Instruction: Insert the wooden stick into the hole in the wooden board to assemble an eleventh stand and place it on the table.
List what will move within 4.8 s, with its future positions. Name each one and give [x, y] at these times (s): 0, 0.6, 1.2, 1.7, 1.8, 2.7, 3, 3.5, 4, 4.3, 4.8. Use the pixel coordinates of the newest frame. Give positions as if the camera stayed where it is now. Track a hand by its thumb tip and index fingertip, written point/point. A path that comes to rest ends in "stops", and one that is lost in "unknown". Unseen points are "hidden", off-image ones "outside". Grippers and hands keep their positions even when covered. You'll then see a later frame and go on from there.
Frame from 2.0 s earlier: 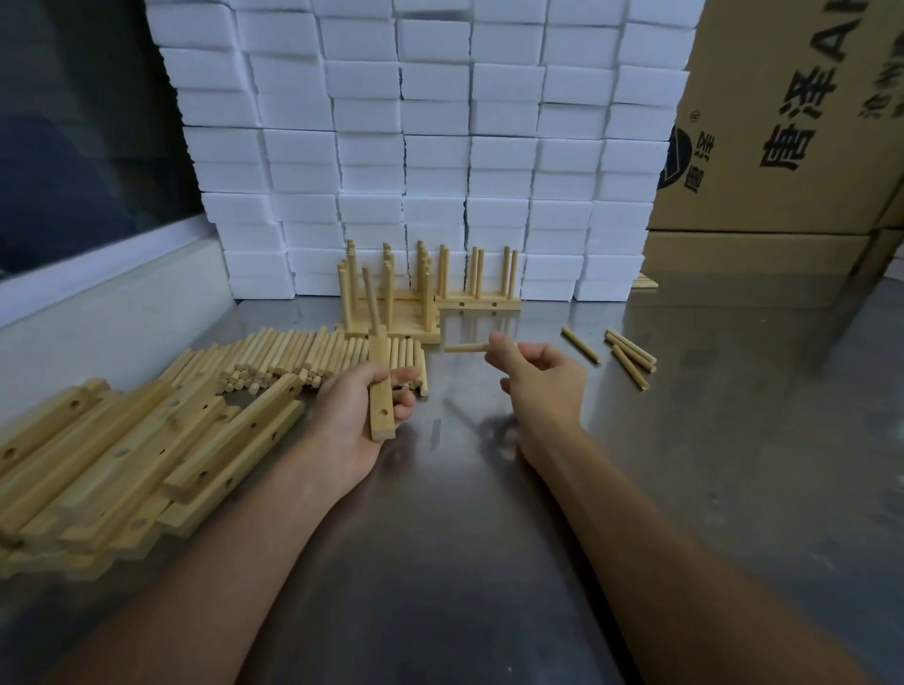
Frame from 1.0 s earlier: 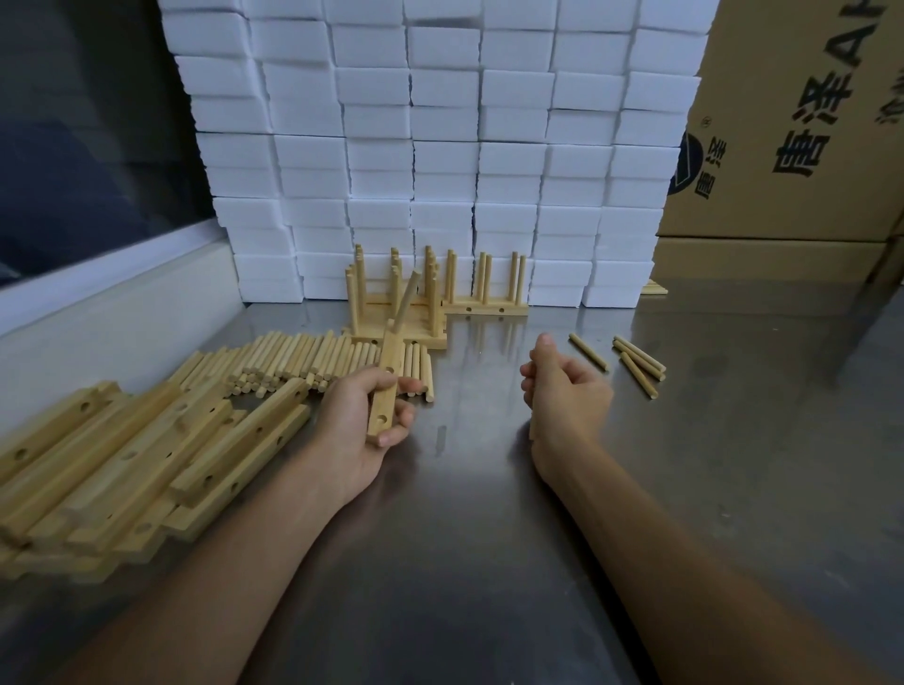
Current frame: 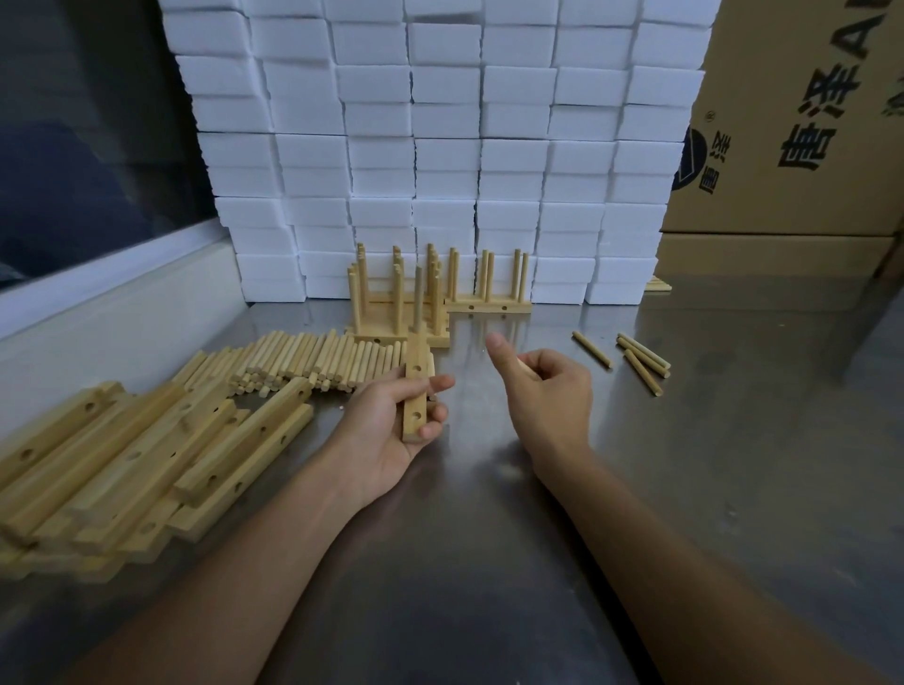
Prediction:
wooden board with holes and one peg: [417, 386] [423, 386] [426, 389] [427, 393] [428, 393] [414, 395] [391, 394] stops
wooden stick: [525, 369] [452, 372] [441, 363] [438, 359] [437, 358] [432, 351] [414, 340] [387, 336] [391, 339] stops
wooden stick: hidden hidden hidden hidden hidden hidden hidden hidden hidden [458, 387] [499, 347]
left hand: [431, 384]/[443, 365] [440, 398]/[452, 374] [442, 409]/[451, 381] [443, 410]/[452, 383] [444, 412]/[456, 384] [412, 357]/[442, 374] [389, 359]/[419, 367] [373, 353]/[408, 365] [367, 345]/[412, 365] [370, 345]/[414, 365] [378, 350]/[419, 367]
right hand: [492, 334]/[513, 385] [452, 361]/[458, 379] [442, 353]/[457, 352] [441, 355]/[460, 348] [442, 356]/[463, 343] [416, 363]/[454, 344] [477, 332]/[486, 322] [437, 370]/[451, 365] [430, 383]/[443, 375] [462, 392]/[472, 401] [499, 347]/[489, 337]

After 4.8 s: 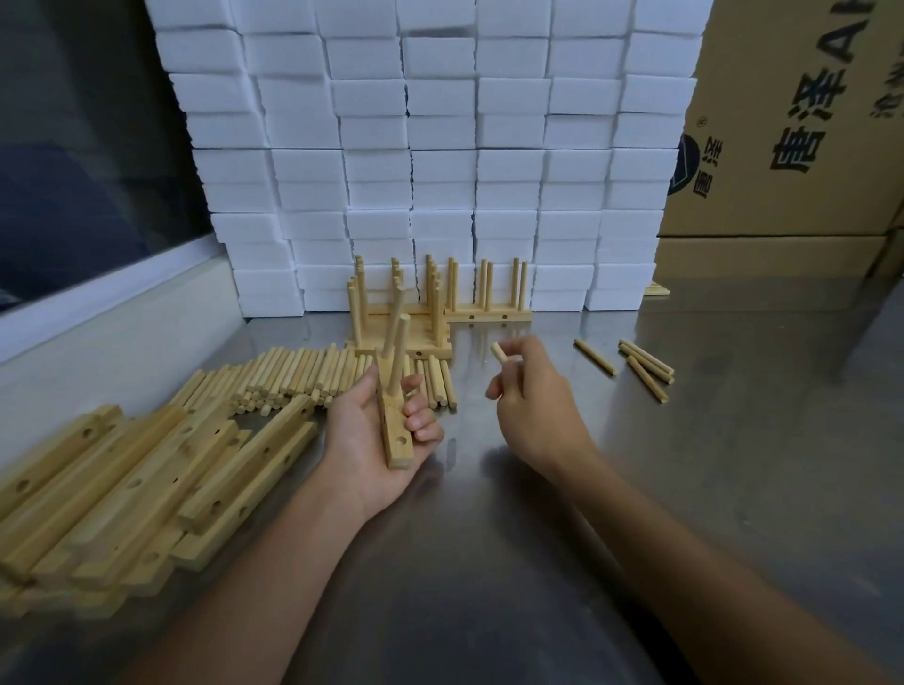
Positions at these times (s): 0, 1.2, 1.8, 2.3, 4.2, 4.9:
wooden stick: [400, 353] [396, 354] [397, 354] [410, 356] [403, 334] [406, 345]
wooden stick: [503, 359] [472, 366] [486, 389] [437, 423] hidden [448, 379]
wooden stick: hidden hidden [555, 375] [585, 372] stops
left hand: [380, 365]/[423, 381] [381, 370]/[420, 381] [381, 368]/[420, 381] [384, 368]/[419, 382] [399, 403]/[404, 401] [374, 370]/[445, 386]
right hand: [503, 359]/[493, 349] [491, 381]/[484, 358] [437, 375]/[476, 406] [418, 420]/[420, 422] [403, 422]/[411, 404] [396, 429]/[419, 425]

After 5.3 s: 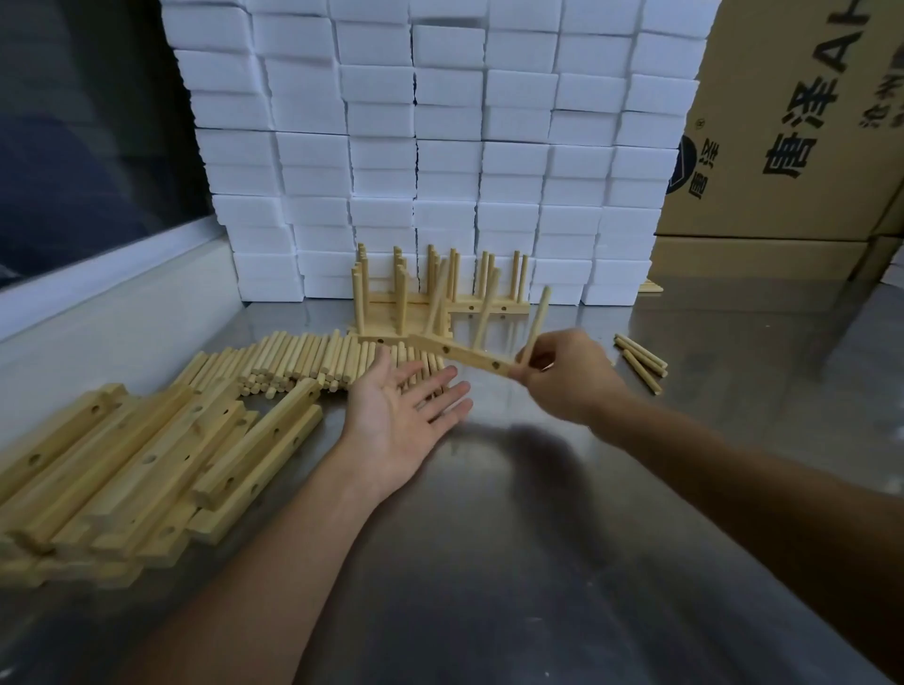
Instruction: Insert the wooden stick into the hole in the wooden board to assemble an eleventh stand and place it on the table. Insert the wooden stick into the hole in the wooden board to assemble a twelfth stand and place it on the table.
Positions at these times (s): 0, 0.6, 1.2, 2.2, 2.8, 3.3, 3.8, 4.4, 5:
wooden board with holes and one peg: [466, 356] [512, 327] [486, 311] [499, 314] stops
wooden stick: [484, 311] [514, 291] [490, 281] [498, 283] stops
wooden stick: [537, 325] [553, 290] [523, 281] [531, 283] stops
wooden board with holes: [256, 442] [256, 442] [256, 442] [256, 442] [304, 432] [345, 423] [422, 392] stops
wooden stick: hidden hidden hidden hidden hidden hidden [448, 372] [450, 374] [480, 387]
left hand: [393, 344]/[431, 365] [391, 346]/[436, 364] [394, 347]/[440, 364] [426, 347]/[450, 366] [304, 397]/[274, 374] [369, 323]/[355, 331] [427, 348]/[443, 353] [415, 347]/[438, 354] [411, 362]/[434, 352]
right hand: [508, 363]/[512, 369] [558, 324]/[555, 325] [526, 314]/[529, 309] [516, 366]/[509, 364] [514, 365]/[508, 366] [512, 366]/[505, 364] [486, 377]/[483, 369] [438, 402]/[443, 356] [488, 389]/[496, 385]

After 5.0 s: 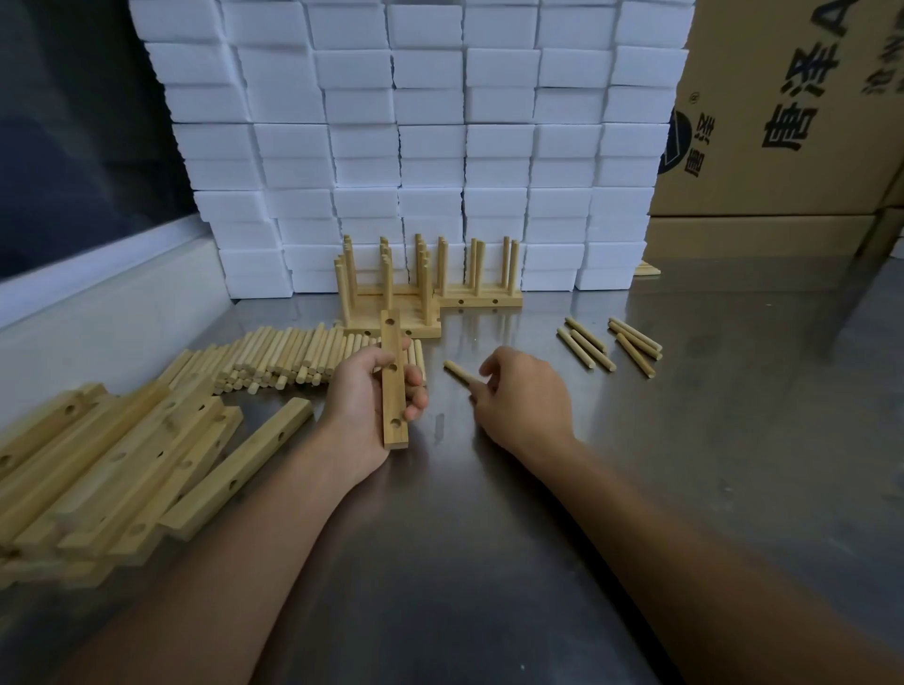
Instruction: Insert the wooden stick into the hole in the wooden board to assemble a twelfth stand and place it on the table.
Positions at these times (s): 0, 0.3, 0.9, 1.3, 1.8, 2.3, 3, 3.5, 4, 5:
wooden board with holes: [394, 380] [398, 379] [401, 380] [413, 380] [433, 387] [433, 385] [444, 384] [447, 388] [398, 380] [372, 379]
wooden stick: [465, 376] [503, 335] [520, 331] [506, 337] [487, 344] [474, 349] [488, 359] [490, 362] [444, 309] [380, 298]
left hand: [392, 352]/[416, 341] [402, 350]/[421, 345] [404, 351]/[423, 346] [421, 356]/[436, 359] [452, 369]/[449, 330] [454, 384]/[461, 332] [449, 401]/[470, 336] [452, 401]/[473, 348] [416, 363]/[425, 352] [382, 344]/[402, 346]
right hand: [474, 377]/[483, 373] [488, 362]/[487, 352] [513, 335]/[502, 331] [490, 325]/[495, 352] [481, 340]/[468, 342] [479, 352]/[466, 342] [488, 361]/[477, 371] [497, 355]/[480, 374] [492, 320]/[513, 294] [425, 366]/[437, 372]

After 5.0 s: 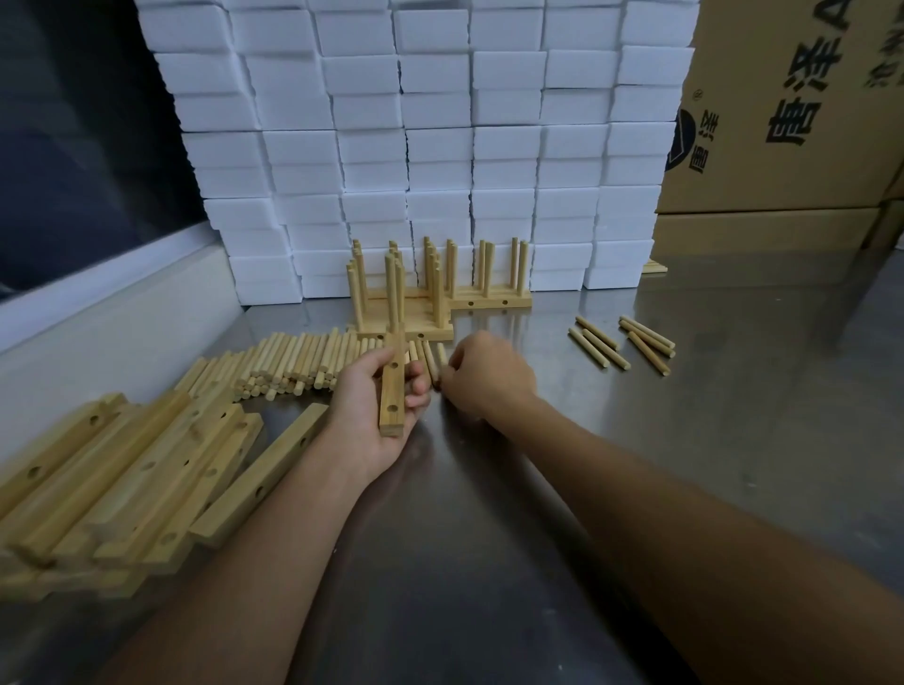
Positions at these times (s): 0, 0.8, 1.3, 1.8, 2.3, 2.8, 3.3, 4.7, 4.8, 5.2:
wooden board with holes: [393, 383] [409, 383] [409, 381] [414, 370] [438, 371] [446, 365] [457, 362] [402, 382] stops
wooden stick: [398, 302] [407, 295] [411, 294] [428, 280] [467, 284] [498, 300] [509, 321] [397, 287] stops
wooden stick: [444, 359] [516, 341] [523, 371] [520, 368] [467, 369] [466, 363] [479, 365] [393, 322] stops
left hand: [400, 348]/[419, 349] [420, 361]/[434, 358] [419, 361]/[430, 356] [424, 354]/[433, 347] [454, 375]/[466, 357] [460, 385]/[476, 356] [465, 394]/[491, 364] [402, 365]/[423, 348] stops
right hand: [440, 369]/[453, 375] [515, 352]/[506, 339] [489, 344]/[498, 364] [489, 345]/[495, 362] [466, 369]/[462, 357] [471, 355]/[463, 356] [469, 352]/[477, 377] [454, 369]/[460, 399] [443, 352]/[458, 393] [440, 370]/[453, 380]

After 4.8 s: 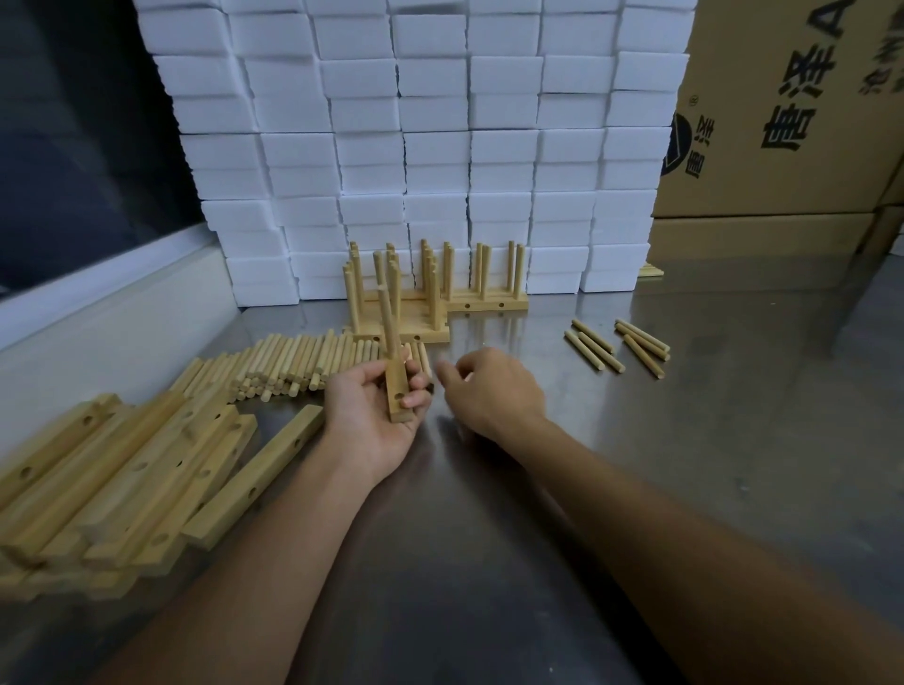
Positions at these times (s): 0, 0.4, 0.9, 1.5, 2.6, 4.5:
wooden board with holes: [397, 384] [398, 385] [402, 385] [403, 386] [406, 388] [401, 416]
wooden stick: [393, 290] [394, 288] [396, 283] [398, 281] [401, 283] [421, 277]
wooden stick: [388, 325] [390, 325] [396, 326] [400, 325] [402, 327] [419, 302]
wooden stick: [425, 363] [428, 361] [469, 341] [471, 331] [510, 333] hidden
left hand: [397, 367]/[418, 350] [401, 369]/[423, 351] [403, 366]/[427, 352] [403, 367]/[429, 353] [404, 367]/[429, 355] [414, 400]/[415, 367]
right hand: [438, 355]/[453, 395] [436, 373]/[448, 382] [473, 352]/[487, 358] [488, 351]/[489, 352] [505, 331]/[481, 346] [393, 392]/[422, 383]

